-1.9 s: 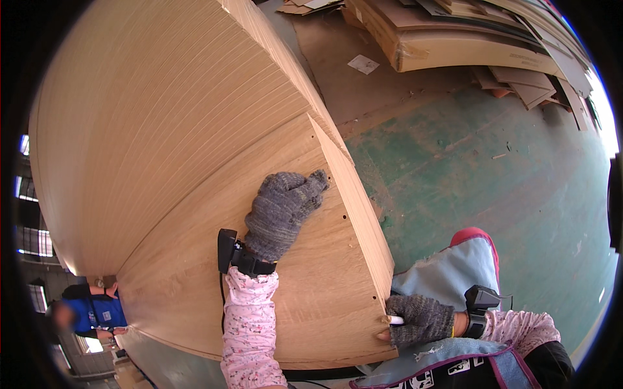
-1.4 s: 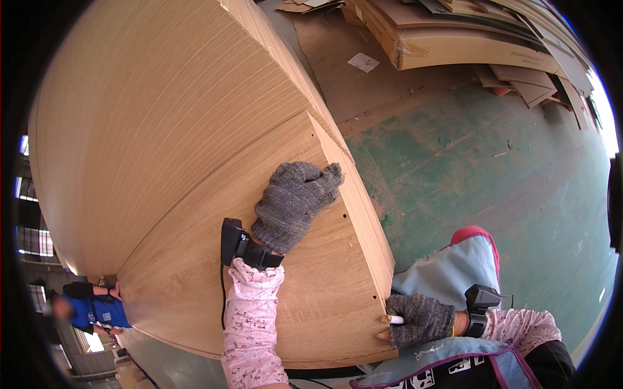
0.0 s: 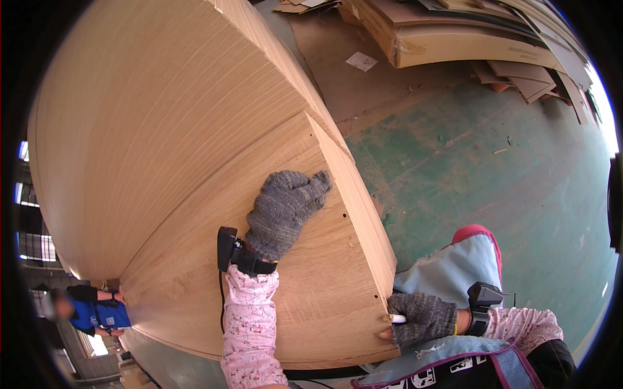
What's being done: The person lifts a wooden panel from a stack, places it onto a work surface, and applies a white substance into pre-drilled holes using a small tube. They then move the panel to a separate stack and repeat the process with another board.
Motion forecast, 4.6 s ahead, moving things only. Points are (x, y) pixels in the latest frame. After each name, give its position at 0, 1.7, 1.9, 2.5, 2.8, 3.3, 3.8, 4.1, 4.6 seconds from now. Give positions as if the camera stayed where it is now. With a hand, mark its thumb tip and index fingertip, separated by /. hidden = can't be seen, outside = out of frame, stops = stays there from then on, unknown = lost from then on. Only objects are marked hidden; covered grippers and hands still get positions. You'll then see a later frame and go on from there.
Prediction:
small white tube: (396, 318) (395, 316) (393, 315) (392, 315) (392, 314) (393, 316) (397, 321) (399, 322) (440, 292)
left hand: (313, 200)/(324, 180) (306, 190)/(312, 169) (308, 193)/(315, 177) (304, 180)/(309, 162) (305, 189)/(311, 173) (308, 197)/(317, 184) (320, 208)/(325, 190) (324, 191)/(326, 180) (323, 163)/(321, 162)
right hand: (383, 337)/(395, 326) (380, 337)/(397, 321) (379, 336)/(394, 320) (381, 337)/(394, 321) (380, 335)/(391, 320) (379, 335)/(393, 322) (387, 341)/(383, 321) (386, 336)/(381, 314) (425, 310)/(431, 303)

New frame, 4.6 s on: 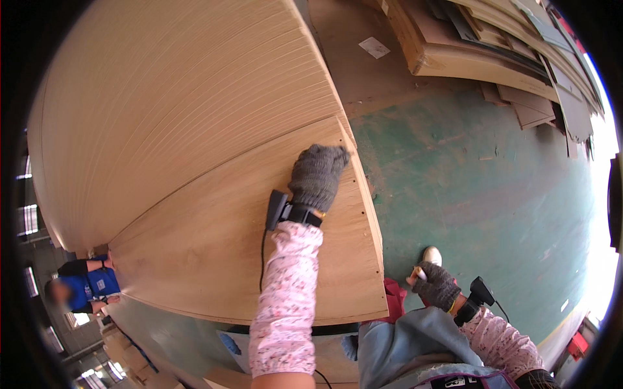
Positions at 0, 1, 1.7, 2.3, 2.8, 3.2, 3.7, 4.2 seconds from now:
long light wooden panel: (229, 241) (229, 241) (225, 278) (210, 320) (183, 252) (179, 225) (201, 240) (236, 225)
small white tube: (420, 273) (380, 144) (373, 162) (432, 287) hidden hidden hidden hidden
left hand: (344, 161)/(341, 158) (341, 319)/(351, 317) (344, 334)/(343, 333) (337, 382)/(341, 380) (360, 311)/(369, 306) (375, 311)/(382, 310) (377, 297)/(386, 294) (379, 276)/(378, 267)
right hand: (407, 285)/(412, 280) (369, 155)/(372, 153) (368, 174)/(374, 166) (428, 300)/(408, 292) (417, 199)/(414, 193) (397, 140)/(403, 143) (395, 152)/(396, 160) (400, 174)/(401, 190)

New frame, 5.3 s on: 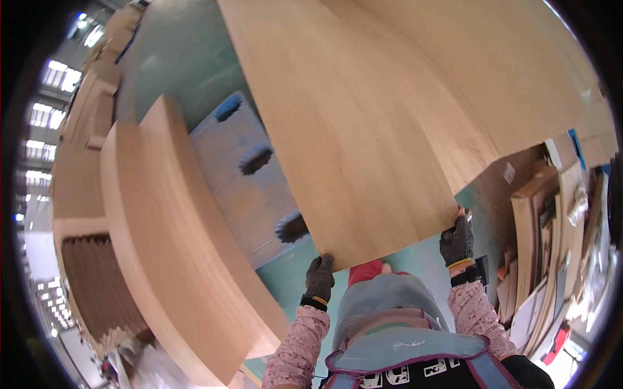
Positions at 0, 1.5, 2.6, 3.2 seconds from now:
long light wooden panel: (336, 112) (279, 151) (266, 201) (260, 206)
left hand: (327, 254)/(330, 258) (321, 296)/(323, 299) (301, 305)/(304, 306) (286, 303)/(291, 305)
right hand: (463, 209)/(460, 213) (413, 258)/(416, 259) (370, 264)/(376, 257) (346, 259)/(355, 250)

